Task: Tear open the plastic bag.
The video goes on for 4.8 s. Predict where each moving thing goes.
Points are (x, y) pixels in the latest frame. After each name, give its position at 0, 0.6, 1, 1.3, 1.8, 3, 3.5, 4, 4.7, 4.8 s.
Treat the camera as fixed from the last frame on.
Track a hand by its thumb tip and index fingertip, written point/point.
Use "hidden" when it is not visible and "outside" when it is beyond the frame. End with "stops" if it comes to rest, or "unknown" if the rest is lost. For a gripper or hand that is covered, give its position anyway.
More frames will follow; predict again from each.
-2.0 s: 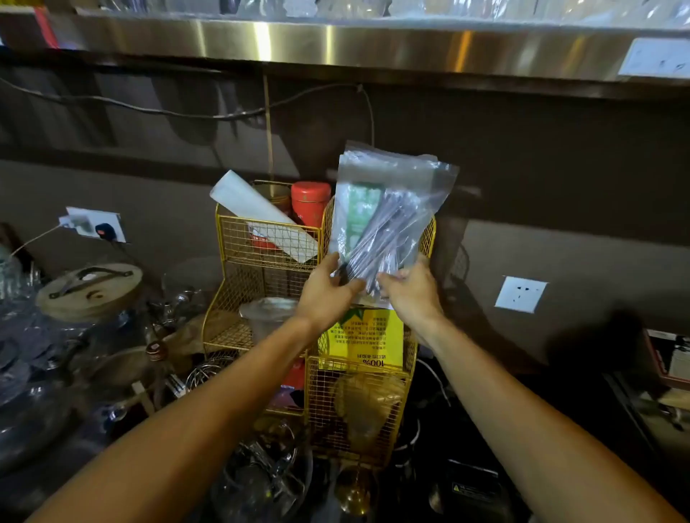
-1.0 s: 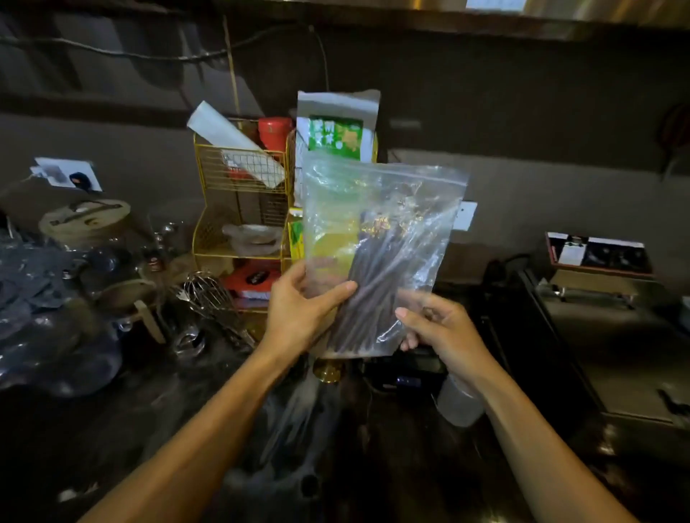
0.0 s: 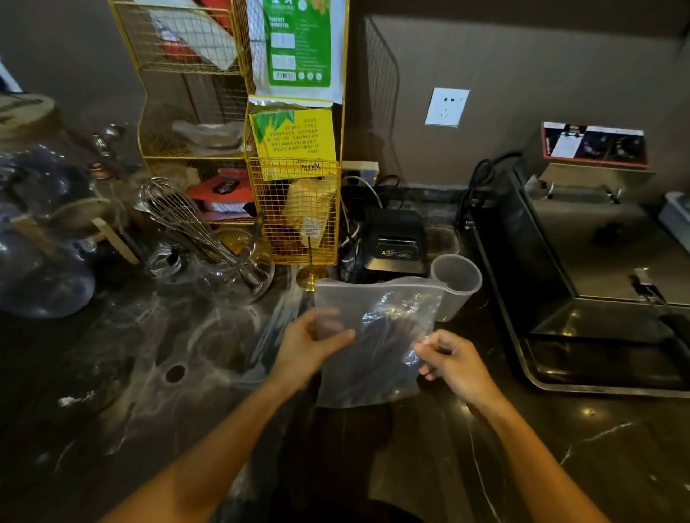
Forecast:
clear plastic zip bag: (375, 341) (392, 340) (403, 352) (372, 350) (375, 355) (373, 359) (368, 358) (366, 353) (366, 361) (365, 361)
bunch of wrapped brown straws: (379, 347) (394, 347) hidden hidden hidden hidden hidden hidden hidden hidden
left hand: (347, 337)/(340, 319) (354, 303)/(362, 311) (385, 309)/(394, 306) (405, 306)/(411, 306) (404, 327)/(409, 320) (402, 331)/(406, 319) (392, 311)/(398, 318) (377, 308)/(383, 324) (386, 312)/(395, 330) (385, 315)/(397, 332)
right hand: (418, 350)/(420, 356) (435, 324)/(439, 316) (397, 302)/(391, 319) (404, 298)/(401, 311) (397, 306)/(394, 318) (401, 314)/(394, 321) (401, 316)/(383, 314) (393, 319)/(380, 321) (389, 326)/(380, 336) (389, 323)/(378, 335)

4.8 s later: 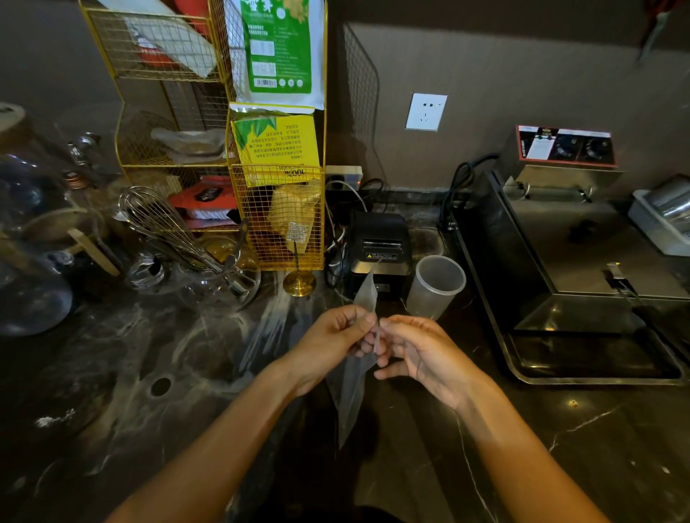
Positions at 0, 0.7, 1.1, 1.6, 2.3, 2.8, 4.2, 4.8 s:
clear plastic zip bag: (355, 364) (363, 366) (360, 366) (356, 361) (362, 376) (386, 347) (397, 357) (394, 352)
left hand: (372, 318)/(385, 334) (379, 325)/(391, 333) (378, 332)/(387, 338) (373, 322)/(377, 328) (386, 338)/(388, 342) (372, 321)/(381, 330) (385, 312)/(391, 318) (361, 299)/(368, 311)
right hand: (377, 325)/(366, 338) (383, 331)/(375, 340) (379, 330)/(371, 341) (379, 337)/(377, 336) (385, 332)/(383, 346) (402, 330)/(396, 339) (431, 315)/(437, 338) (460, 315)/(462, 339)

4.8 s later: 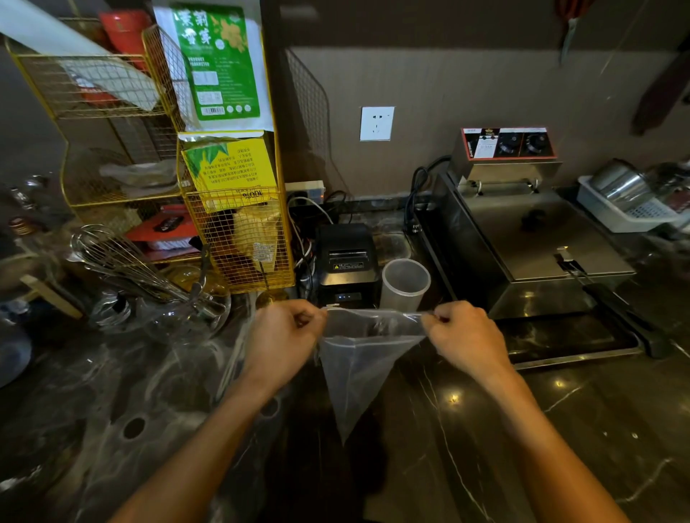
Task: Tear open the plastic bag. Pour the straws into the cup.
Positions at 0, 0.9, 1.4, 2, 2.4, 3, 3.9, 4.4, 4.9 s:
clear plastic zip bag: (361, 359) (395, 344) (427, 313) (488, 263) (482, 244) (466, 233) (444, 210) (433, 205) (432, 194)
bunch of wrapped brown straws: hidden hidden (412, 344) (477, 299) (484, 281) (484, 267) (451, 240) (420, 260) (408, 273)
left hand: (324, 311)/(332, 322) (387, 312)/(383, 291) (417, 275)/(418, 262) (410, 237)/(413, 236) (400, 239)/(404, 247) (394, 258)/(399, 268) (397, 277)/(407, 285) (403, 285)/(414, 289) (411, 277)/(423, 278)
right hand: (421, 314)/(425, 338) (396, 435)/(400, 405) (410, 394)/(406, 384) (557, 300)/(545, 303) (569, 240)/(557, 249) (541, 189)/(535, 201) (471, 137)/(478, 154) (446, 134)/(456, 151) (449, 117)/(448, 124)

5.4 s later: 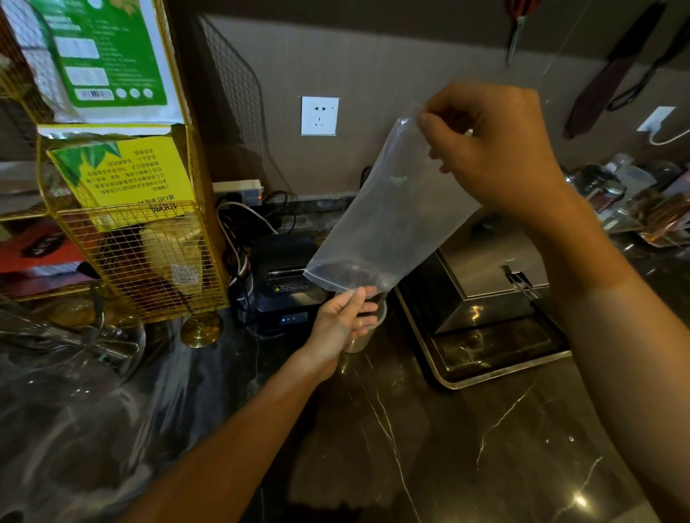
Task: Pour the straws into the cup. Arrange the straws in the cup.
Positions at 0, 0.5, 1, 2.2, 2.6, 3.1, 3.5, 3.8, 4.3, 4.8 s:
clear plastic zip bag: (394, 210) (427, 187) (455, 284) (470, 451) (451, 425) (445, 427) stops
bunch of wrapped brown straws: (358, 293) (374, 296) (374, 296) (374, 296) (374, 296) (367, 292) (351, 322) (339, 366) (334, 375) (334, 370)
translucent plastic cup: (364, 326) (364, 326) (364, 326) (364, 326) (364, 326) (365, 328) (352, 368) (337, 413) stops
left hand: (362, 289)/(375, 287) (367, 269)/(381, 266) (342, 284)/(354, 287) (429, 430)/(417, 395) (394, 379)/(388, 391) (348, 314)/(334, 299) (335, 354)/(322, 349) (316, 389)/(308, 386) (325, 376)/(324, 359) (328, 361)/(321, 368)
right hand: (425, 110)/(419, 121) (510, 63)/(498, 85) (578, 210)/(564, 227) (532, 431)/(543, 424) (475, 368)/(484, 362) (371, 321)/(374, 308) (362, 348)/(357, 338) (358, 381)/(351, 384) (344, 364)/(343, 367) (344, 357)/(342, 364)

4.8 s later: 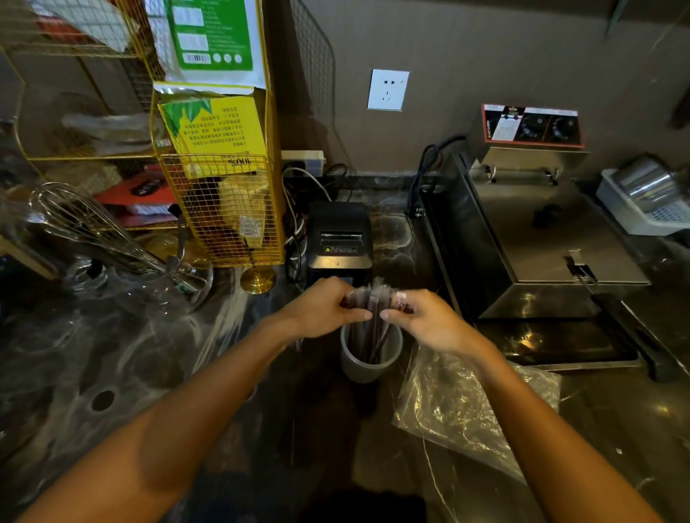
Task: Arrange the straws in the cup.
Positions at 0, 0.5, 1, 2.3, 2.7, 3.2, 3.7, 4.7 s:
single wrapped brown straw: hidden hidden hidden (399, 300) (380, 288) (360, 285) (366, 283) (382, 318)
left hand: (367, 315)/(359, 319) (363, 328)/(365, 310) (366, 309)/(374, 305) (357, 321)/(365, 296) (370, 291)/(373, 286) (351, 272)/(352, 278) (327, 281)/(324, 277) (360, 325)/(360, 329)
right hand: (382, 314)/(379, 320) (389, 321)/(400, 290) (381, 304)/(390, 317) (442, 270)/(432, 276) (407, 296)/(396, 306) (390, 323)/(383, 323) (433, 285)/(429, 288) (383, 294)/(385, 293)

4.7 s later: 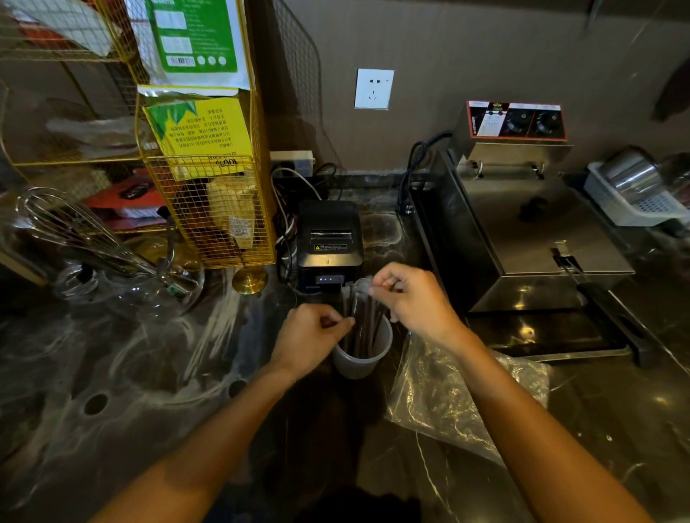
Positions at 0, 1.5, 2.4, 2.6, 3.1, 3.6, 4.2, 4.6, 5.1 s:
single wrapped brown straw: hidden hidden hidden hidden (324, 255) (362, 284) (365, 325) hidden hidden
left hand: (349, 320)/(350, 325) (341, 308)/(346, 315) (348, 312)/(351, 316) (341, 310)/(345, 318) (303, 230)/(311, 247) (339, 281)/(350, 293) (342, 318)/(338, 337) (342, 324)/(330, 316) (346, 311)/(345, 312)
right hand: (371, 289)/(372, 288) (390, 334)/(394, 327) (368, 309)/(388, 318) (371, 316)/(396, 325) (387, 301)/(388, 304) (398, 288)/(383, 278) (361, 314)/(361, 319) (384, 305)/(389, 302) (393, 318)/(393, 325)

